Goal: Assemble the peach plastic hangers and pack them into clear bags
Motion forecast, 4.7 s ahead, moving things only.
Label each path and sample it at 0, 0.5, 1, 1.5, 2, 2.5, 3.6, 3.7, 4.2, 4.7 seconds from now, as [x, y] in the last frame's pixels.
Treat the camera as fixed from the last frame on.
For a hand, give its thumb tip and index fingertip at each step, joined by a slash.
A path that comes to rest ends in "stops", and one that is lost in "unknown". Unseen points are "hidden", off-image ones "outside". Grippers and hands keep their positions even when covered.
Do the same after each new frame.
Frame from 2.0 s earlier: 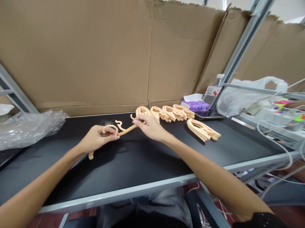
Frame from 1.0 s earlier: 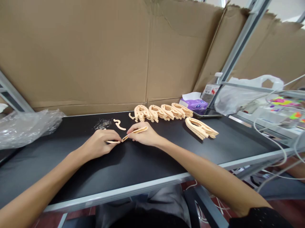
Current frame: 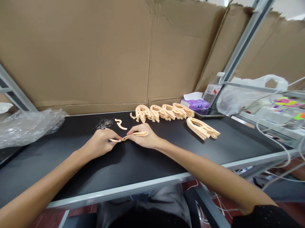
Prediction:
peach plastic hanger hook: [115, 141] [114, 142] [116, 141] [116, 140] [116, 137] [116, 134] [118, 112] [118, 113] [106, 118] [89, 114]
peach plastic hanger arm: [135, 134] [134, 133] [136, 133] [136, 133] [135, 133] [136, 132] [142, 122] [141, 123] [134, 129] [65, 94]
peach plastic hanger arm: [91, 152] [91, 152] [91, 152] [91, 152] [91, 152] [91, 152] [91, 152] [91, 152] [91, 152] [101, 148]
left hand: [121, 139]/[123, 141] [120, 139]/[122, 141] [119, 140]/[123, 142] [121, 139]/[123, 141] [123, 137]/[124, 140] [122, 135]/[123, 138] [111, 132]/[109, 132] [114, 133]/[113, 132] [121, 138]/[125, 129] [86, 109]/[86, 111]
right hand: [129, 136]/[127, 138] [130, 136]/[127, 138] [131, 135]/[128, 137] [131, 135]/[127, 137] [130, 135]/[127, 137] [129, 135]/[126, 136] [132, 123]/[134, 125] [131, 123]/[134, 125] [126, 128]/[127, 130] [116, 144]/[113, 141]

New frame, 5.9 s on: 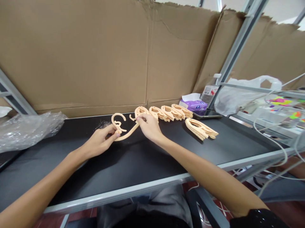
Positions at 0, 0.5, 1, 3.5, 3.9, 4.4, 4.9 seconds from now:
peach plastic hanger hook: [117, 116] [110, 112] [116, 115] [124, 143] [124, 146] stops
peach plastic hanger arm: [129, 134] [130, 129] [137, 128] [135, 129] [134, 132] [134, 131] [134, 133]
left hand: [120, 133]/[118, 135] [117, 129]/[116, 129] [120, 133]/[120, 132] [116, 139]/[119, 143] [117, 140]/[123, 141] unknown
right hand: [138, 118]/[135, 121] [124, 123]/[127, 127] [129, 134]/[128, 133] [129, 133]/[125, 132] [128, 134]/[123, 134] [129, 132]/[123, 132] [128, 134]/[123, 134]

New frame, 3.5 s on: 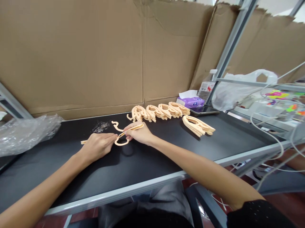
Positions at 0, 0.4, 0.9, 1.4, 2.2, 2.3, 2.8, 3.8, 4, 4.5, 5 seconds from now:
peach plastic hanger hook: [121, 144] [121, 146] [120, 146] [119, 146] [118, 142] [117, 141] [99, 112] [93, 119] [97, 125] [97, 127] [79, 129]
peach plastic hanger arm: [86, 142] [89, 139] [87, 140] [86, 141] [85, 146] [84, 147] [78, 146] [65, 143] [67, 141] [75, 141] [72, 141]
peach plastic hanger arm: [131, 129] [131, 132] [130, 131] [130, 133] [131, 132] [130, 133] [123, 116] [110, 130] [110, 129] [113, 137] [111, 139]
peach notched hanger end piece: [117, 127] [117, 127] [117, 127] [117, 127] [117, 127] [117, 127] [117, 128] [124, 132] [125, 131] [124, 128] [125, 133]
right hand: [126, 133]/[122, 133] [124, 135]/[119, 135] [125, 132]/[120, 132] [125, 134]/[120, 135] [125, 134]/[120, 137] [125, 135]/[120, 137] [119, 132]/[120, 127] [129, 132]/[130, 136] [131, 130]/[131, 134] [125, 129]/[128, 131] [124, 133]/[129, 138]

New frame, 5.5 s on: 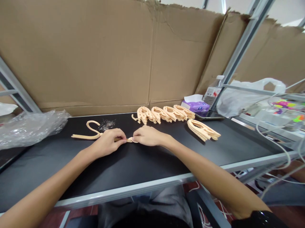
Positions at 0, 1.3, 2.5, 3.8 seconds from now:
peach plastic hanger hook: [91, 123] [89, 124] [100, 99] [97, 109]
peach plastic hanger arm: [86, 137] [82, 139] [79, 113] [118, 123]
peach plastic hanger arm: [120, 139] [119, 139] [108, 134] [95, 147]
peach notched hanger end piece: [134, 140] [134, 140] [129, 145] [65, 179]
left hand: [125, 139]/[125, 143] [125, 139]/[124, 141] [109, 119]/[110, 119] [112, 121]/[111, 133]
right hand: [133, 138]/[135, 143] [137, 140]/[136, 141] [126, 133]/[127, 139] [133, 132]/[132, 128]

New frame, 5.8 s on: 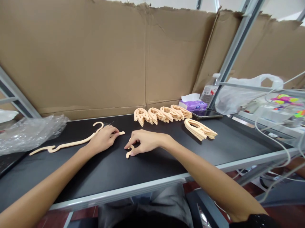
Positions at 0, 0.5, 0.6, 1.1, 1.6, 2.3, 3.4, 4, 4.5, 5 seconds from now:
peach plastic hanger hook: [99, 124] [92, 125] [93, 125] [94, 125] [91, 133] [91, 131] [93, 99] [78, 94] [106, 98] [125, 92]
peach plastic hanger arm: [117, 134] [120, 139] [121, 139] [121, 140] [120, 140] [119, 142] [115, 122] [107, 117] [118, 127] [130, 119]
peach plastic hanger arm: [77, 142] [79, 143] [80, 142] [82, 143] [80, 144] [81, 144] [84, 128] [69, 130] [84, 127] [107, 115]
peach notched hanger end piece: [45, 149] [49, 146] [50, 144] [53, 144] [52, 146] [51, 145] [63, 134] [43, 142] [49, 131] [83, 114]
peach notched hanger end piece: hidden [131, 141] [132, 138] [134, 138] [131, 138] [134, 142] [138, 122] [133, 115] hidden hidden
left hand: [119, 134]/[119, 135] [122, 139]/[121, 141] [123, 140]/[122, 142] [124, 141]/[123, 142] [123, 141]/[123, 143] [124, 142]/[124, 145] [120, 133]/[120, 134] [103, 116]/[106, 116] [117, 125]/[119, 124] [98, 115]/[98, 117]

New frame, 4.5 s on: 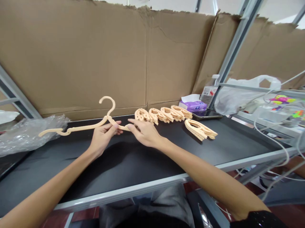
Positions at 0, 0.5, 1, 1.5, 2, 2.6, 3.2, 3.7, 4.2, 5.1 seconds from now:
peach plastic hanger hook: [109, 99] [127, 93] [125, 97] [127, 126] [127, 134] [122, 141] [120, 142] [160, 145] [194, 122] hidden
peach plastic hanger arm: [120, 127] [132, 119] [131, 121] [123, 137] [123, 144] [123, 148] [120, 149] [156, 151] [192, 127] hidden
peach plastic hanger arm: [88, 127] [109, 116] [112, 119] [98, 122] [107, 125] [117, 135] [117, 138] [158, 140] [195, 120] hidden
peach notched hanger end piece: [54, 130] [86, 114] [101, 118] [96, 114] [110, 119] [126, 134] [127, 139] [169, 144] [202, 125] hidden
peach notched hanger end piece: hidden hidden hidden [134, 134] [134, 137] [130, 144] [127, 146] [165, 151] [199, 130] hidden
left hand: [119, 125]/[121, 124] [100, 115]/[100, 117] [104, 118]/[104, 114] [110, 122]/[111, 122] [117, 130]/[115, 125] [121, 136]/[122, 128] [119, 148]/[125, 131] [121, 134]/[123, 130] [119, 134]/[121, 130] [71, 131]/[66, 125]
right hand: [129, 126]/[127, 122] [135, 122]/[133, 122] [135, 124]/[133, 124] [128, 139]/[126, 137] [129, 143]/[129, 142] [129, 130]/[131, 137] [123, 154]/[124, 140] [165, 154]/[161, 139] [195, 128]/[199, 123] [150, 139]/[149, 133]

